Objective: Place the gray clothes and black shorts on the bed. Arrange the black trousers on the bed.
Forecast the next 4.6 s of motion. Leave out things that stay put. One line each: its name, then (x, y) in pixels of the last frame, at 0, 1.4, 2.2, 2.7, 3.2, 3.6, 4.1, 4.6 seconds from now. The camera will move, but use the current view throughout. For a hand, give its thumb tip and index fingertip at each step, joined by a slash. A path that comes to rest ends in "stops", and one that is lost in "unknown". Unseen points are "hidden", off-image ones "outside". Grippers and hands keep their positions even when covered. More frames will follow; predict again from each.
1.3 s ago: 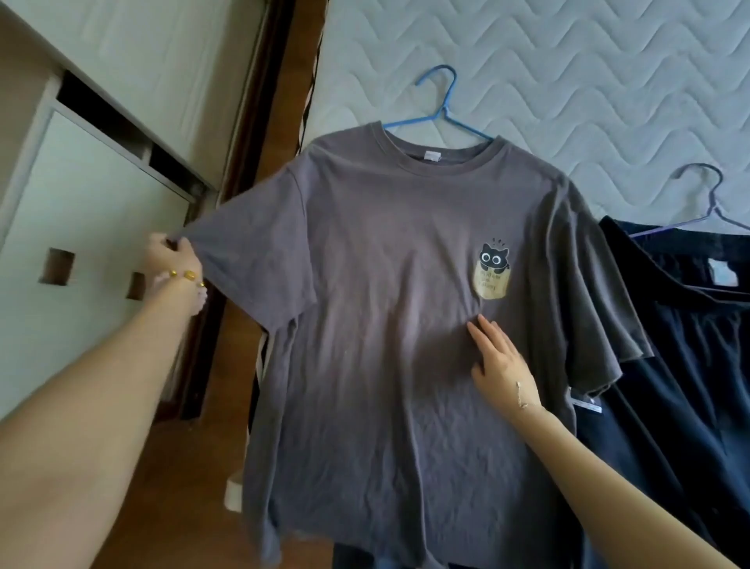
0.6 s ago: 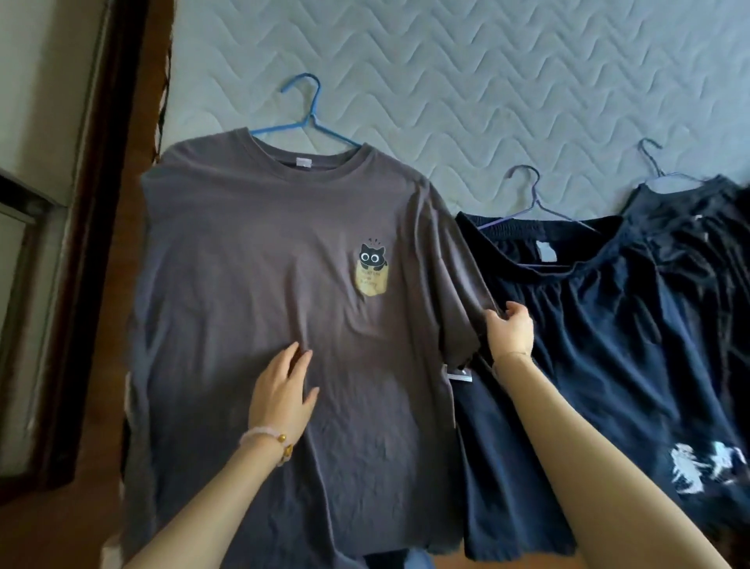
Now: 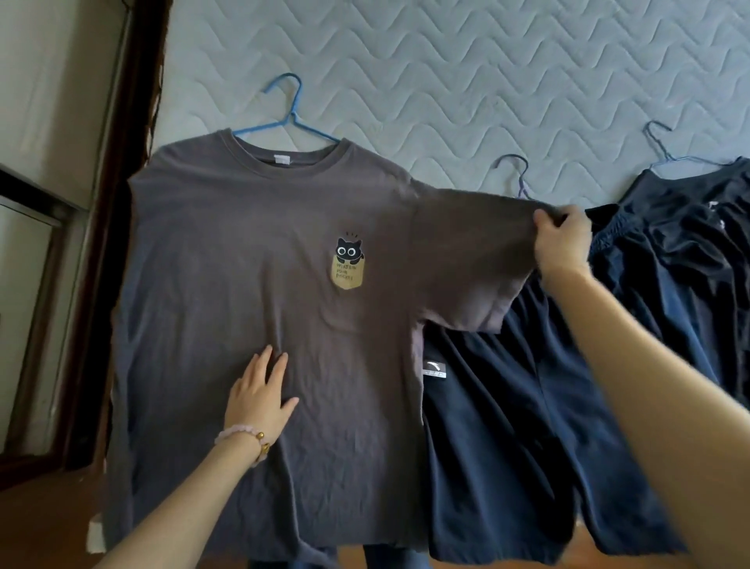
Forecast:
gray T-shirt with cat print: (275, 334) (327, 294) (316, 300) (320, 298) (271, 275) stops
left hand: (297, 390)/(282, 348) (79, 547)/(79, 552) (38, 566)/(40, 550) outside outside outside outside outside
right hand: (539, 212)/(541, 215) (407, 518)/(437, 494) (450, 530)/(458, 525) (437, 538)/(451, 532) outside outside outside outside

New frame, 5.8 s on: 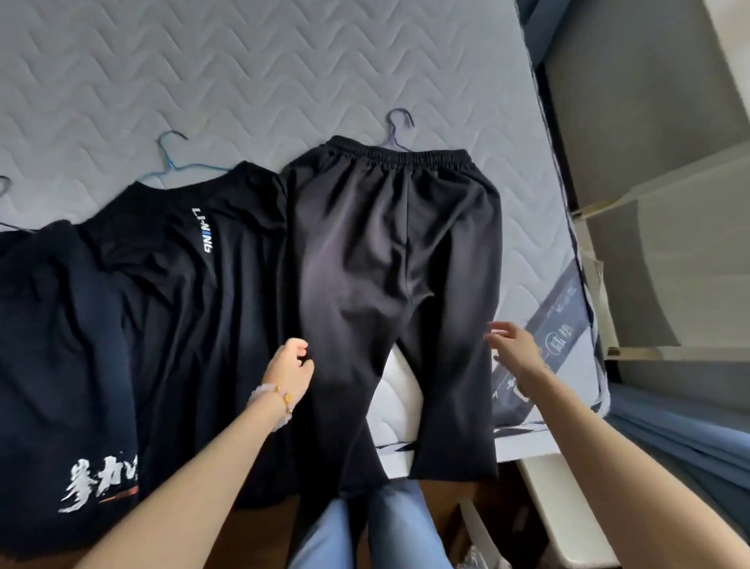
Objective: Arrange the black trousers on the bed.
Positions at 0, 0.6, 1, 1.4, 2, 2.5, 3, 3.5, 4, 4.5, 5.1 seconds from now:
black trousers: (398, 287) (394, 290) (399, 291) (405, 296) (414, 306) (421, 308) (427, 301) (435, 300) (432, 309) (434, 312) (433, 325)
left hand: (308, 361)/(308, 347) (403, 403)/(400, 388) (435, 372)/(430, 389) (445, 398)/(443, 402) (448, 442)/(461, 448) (320, 442)/(309, 424) (314, 426)/(325, 412) (386, 400)/(380, 410) (319, 437)/(321, 435) (306, 525)/(312, 525) (180, 518)/(192, 518)
right hand: (489, 343)/(484, 329) (479, 388)/(477, 389) (535, 388)/(534, 402) (541, 387)/(548, 403) (600, 438)/(596, 424) (390, 402)/(389, 391) (445, 364)/(443, 375) (441, 389)/(440, 393) (435, 410)/(426, 417) (463, 463)/(460, 457) (399, 504)/(391, 495)

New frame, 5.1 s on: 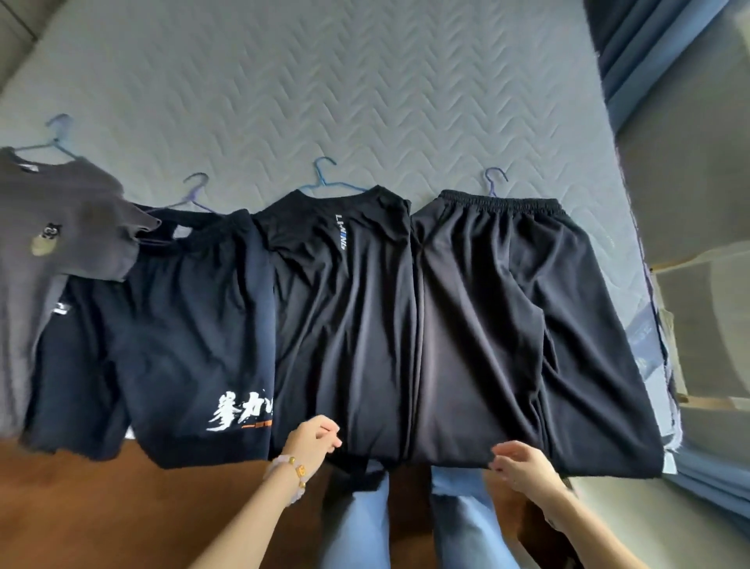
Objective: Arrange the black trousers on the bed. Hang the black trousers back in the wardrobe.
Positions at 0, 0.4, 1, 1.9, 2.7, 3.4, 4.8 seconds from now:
black trousers: (521, 334) (521, 334) (521, 334) (500, 313) (526, 299) (459, 431) outside
purple wire hanger: (492, 191) (492, 191) (492, 191) (493, 193) (523, 189) (350, 231) outside
left hand: (323, 440)/(338, 439) (307, 476)/(317, 479) (418, 323)/(434, 321) (405, 326)/(391, 302) (401, 332)/(391, 316) (255, 549)/(263, 528) outside
right hand: (497, 470)/(491, 461) (484, 500)/(482, 492) (551, 297)/(543, 289) (522, 222)/(526, 204) (536, 209)/(539, 213) (406, 305)/(416, 347) outside

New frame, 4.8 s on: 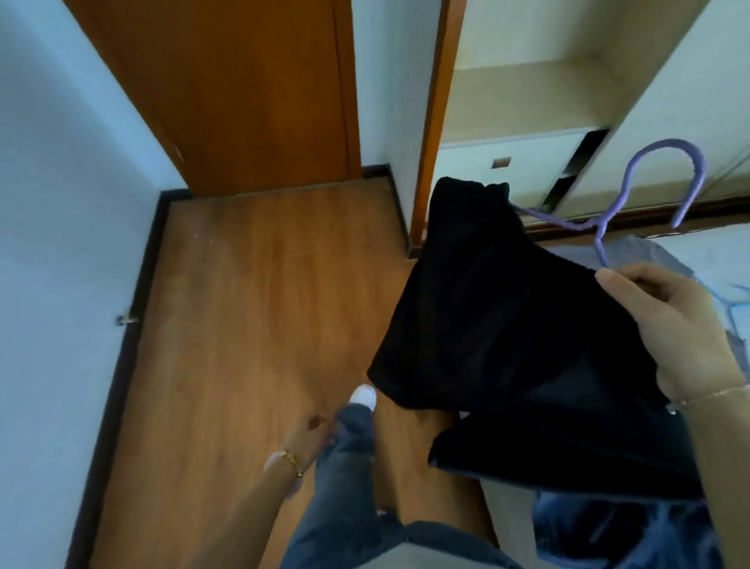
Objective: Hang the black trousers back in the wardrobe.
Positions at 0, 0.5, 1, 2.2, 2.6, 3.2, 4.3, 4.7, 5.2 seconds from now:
black trousers: (527, 352) hidden hidden (694, 532) (680, 541) (701, 541) outside outside outside
purple wire hanger: (600, 225) hidden hidden outside outside outside outside outside outside

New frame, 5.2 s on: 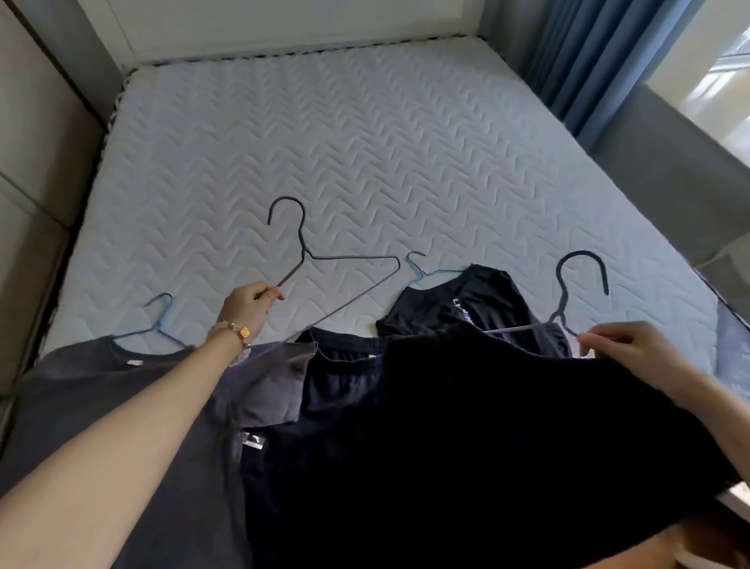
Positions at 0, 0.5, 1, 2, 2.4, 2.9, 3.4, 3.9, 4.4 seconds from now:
black trousers: (527, 446) (524, 409) (485, 416) (480, 405) stops
dark navy shorts with white print: (322, 452) (322, 452) (322, 452) (322, 452) (345, 424) (342, 424) (332, 426) (329, 434) (330, 440)
purple wire hanger: (309, 260) (338, 284) (350, 299) (413, 291) (375, 300) (349, 302) (289, 314) (262, 327) (274, 331)
purple wire hanger: (558, 319) (514, 303) (499, 315) stops
left hand: (278, 290)/(286, 299) (311, 312)/(318, 321) (322, 319)/(328, 328) (306, 336)/(317, 329) (301, 335)/(304, 335) (323, 330)/(326, 325) (284, 323)/(285, 331) (258, 338)/(259, 344) (267, 338)/(270, 346)
right hand: (580, 335)/(588, 359) (524, 304)/(527, 317) (465, 322)/(474, 301) (414, 288)/(414, 301) (377, 296)/(379, 309) (351, 299)/(353, 313) (383, 304)/(377, 301) (364, 336)/(381, 325) (390, 340)/(390, 342)

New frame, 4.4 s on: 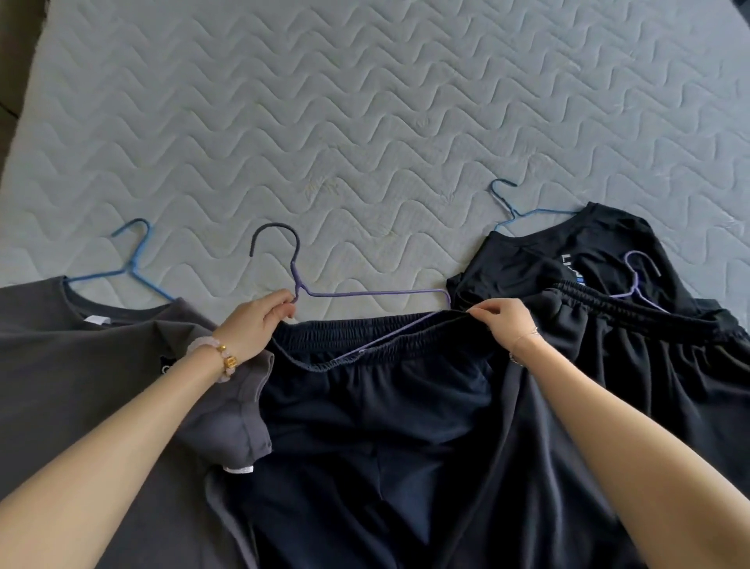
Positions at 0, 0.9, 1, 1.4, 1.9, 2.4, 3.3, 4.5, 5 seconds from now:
dark navy shorts with white print: (375, 440) (382, 435) (386, 432) (403, 405) (401, 409) (406, 408) (391, 395) hidden hidden
purple wire hanger: (302, 294) (370, 272) (374, 268) (415, 229) (431, 229) (434, 238) (417, 244) hidden hidden
left hand: (290, 303)/(294, 315) (357, 276)/(357, 294) (359, 272)/(361, 289) (400, 233)/(400, 248) (373, 262)/(373, 269) (381, 263)/(369, 282) (376, 275)/(361, 287) unknown
right hand: (471, 311)/(467, 312) (493, 286)/(485, 281) (501, 298)/(493, 289) (548, 260)/(543, 246) (553, 264)/(548, 268) (591, 305)/(596, 286) (691, 355)/(683, 325) unknown

